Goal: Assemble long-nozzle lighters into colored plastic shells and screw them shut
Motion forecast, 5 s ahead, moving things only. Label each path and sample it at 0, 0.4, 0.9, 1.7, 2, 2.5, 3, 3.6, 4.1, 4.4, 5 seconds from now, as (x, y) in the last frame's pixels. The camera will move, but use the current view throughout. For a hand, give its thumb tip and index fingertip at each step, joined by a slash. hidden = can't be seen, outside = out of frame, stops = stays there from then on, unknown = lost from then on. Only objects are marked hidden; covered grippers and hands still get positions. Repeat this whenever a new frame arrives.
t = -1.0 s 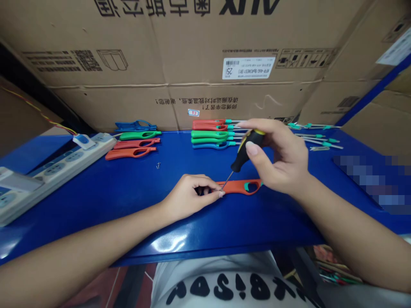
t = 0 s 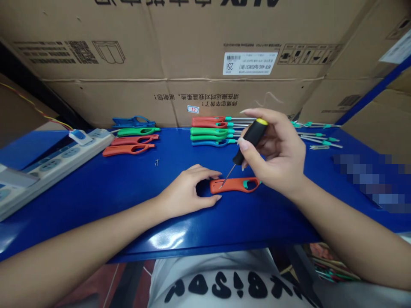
black and yellow screwdriver: (246, 146) (240, 153) (239, 155) (232, 162) (223, 156) (223, 164) (217, 163) (221, 164) (227, 163) (223, 163) (220, 159)
left hand: (219, 197)/(224, 175) (223, 201)/(227, 185) (224, 203)/(227, 186) (225, 203)/(228, 187) (223, 202)/(223, 190) (224, 202)/(221, 191) (225, 202)/(221, 192) (223, 204)/(231, 186) stops
right hand: (240, 145)/(241, 112) (234, 154)/(235, 123) (233, 158)/(233, 127) (227, 173)/(222, 132) (213, 171)/(205, 139) (205, 170)/(200, 147) (217, 158)/(201, 143) (219, 163)/(201, 141) (214, 170)/(204, 142) (221, 160)/(207, 144) (224, 158)/(206, 142)

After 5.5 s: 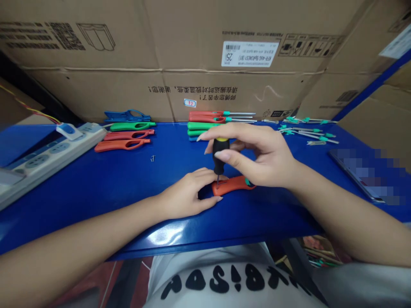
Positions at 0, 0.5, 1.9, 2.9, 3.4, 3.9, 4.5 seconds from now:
black and yellow screwdriver: (220, 158) (230, 160) (220, 160) (222, 161) (218, 159) (229, 157) (223, 160)
right hand: (221, 154)/(204, 137) (218, 169)/(209, 146) (222, 160)/(205, 142) (226, 159)/(206, 147) (226, 154)/(203, 144) (219, 160)/(213, 151) (228, 154)/(204, 148)

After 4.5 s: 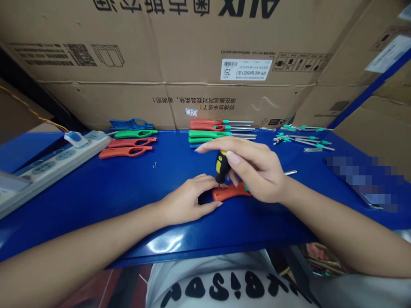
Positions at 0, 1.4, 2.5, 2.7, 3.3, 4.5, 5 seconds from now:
black and yellow screwdriver: (222, 167) (219, 169) (228, 166) (223, 165) (241, 164) (281, 129) (270, 142)
orange long-nozzle lighter: (237, 190) (237, 190) (237, 189) (237, 189) (229, 195) (246, 176) (228, 118)
left hand: (221, 203)/(226, 191) (221, 202)/(227, 193) (221, 202)/(228, 190) (220, 202)/(226, 191) (220, 201)/(226, 192) (212, 178)/(221, 171) (198, 126)/(203, 121)
right hand: (226, 162)/(205, 156) (223, 165)/(201, 154) (220, 164)/(210, 146) (224, 159)/(203, 148) (213, 172)/(213, 160) (273, 130)/(272, 130) (267, 142)/(265, 141)

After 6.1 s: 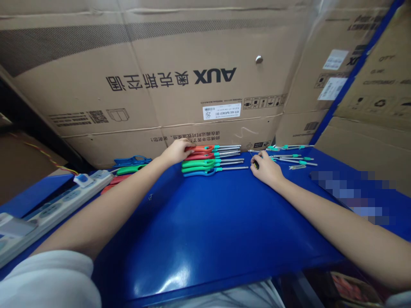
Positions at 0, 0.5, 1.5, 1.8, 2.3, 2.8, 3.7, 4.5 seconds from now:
black and yellow screwdriver: (256, 163) (256, 164) (241, 170) stops
orange plastic shell half: hidden hidden (134, 185) (153, 194) (209, 218) (208, 213) (209, 208) (203, 196)
orange plastic shell half: hidden hidden (134, 188) (158, 198) (213, 219) (210, 216) (215, 230) (216, 226)
left hand: (194, 150)/(196, 148) (191, 150)/(193, 149) (139, 190)/(134, 192) (142, 181)/(136, 186) (211, 223)/(212, 223) (201, 220)/(204, 202) (205, 215)/(205, 203) (207, 237)/(209, 226)
right hand: (253, 164)/(252, 164) (251, 162)/(251, 164) (200, 192)/(207, 195) (213, 200)/(220, 206) (215, 219)/(212, 214) (227, 227)/(231, 220) (226, 217)/(238, 218) (282, 157)/(282, 153)

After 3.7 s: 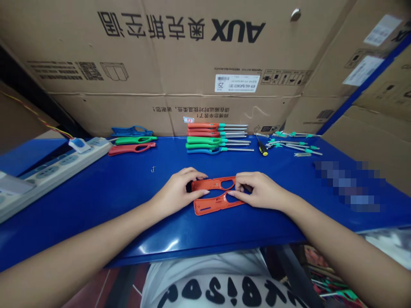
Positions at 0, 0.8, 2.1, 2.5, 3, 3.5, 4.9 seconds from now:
orange plastic shell half: (215, 183) (208, 172) stops
orange plastic shell half: (217, 204) (219, 200) (207, 188) (210, 188) stops
metal lighter nozzle with wires: hidden (293, 145) (238, 164) (238, 161) (231, 172) (232, 185) (238, 187)
left hand: (208, 190)/(209, 179) (210, 209)/(212, 200) (201, 193)/(198, 188) (205, 186)/(202, 162) (203, 178)/(205, 169) (204, 179)/(207, 178) (207, 186)/(212, 185)
right hand: (230, 193)/(241, 195) (289, 143)/(289, 139) (236, 166)/(236, 165) (236, 166)/(238, 164) (231, 176)/(229, 176) (234, 190)/(224, 183) (240, 190)/(242, 190)

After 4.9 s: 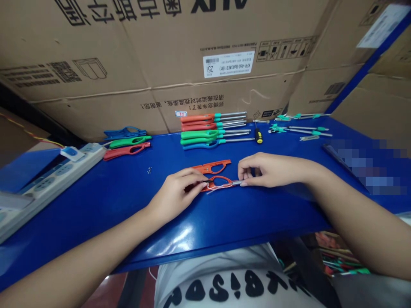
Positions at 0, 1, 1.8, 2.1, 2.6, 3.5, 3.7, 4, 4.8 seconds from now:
left hand: (205, 184)/(211, 182) (207, 185)/(212, 185) (205, 188)/(210, 187) (204, 194)/(210, 182) (204, 197)/(210, 181) (204, 200)/(214, 190) (204, 200)/(217, 192) (199, 202)/(217, 196) (200, 201)/(219, 193)
right hand: (241, 185)/(243, 184) (234, 186)/(248, 183) (232, 188)/(247, 182) (232, 188)/(247, 182) (225, 182)/(227, 180) (230, 190)/(231, 190) (231, 186)/(231, 186) stops

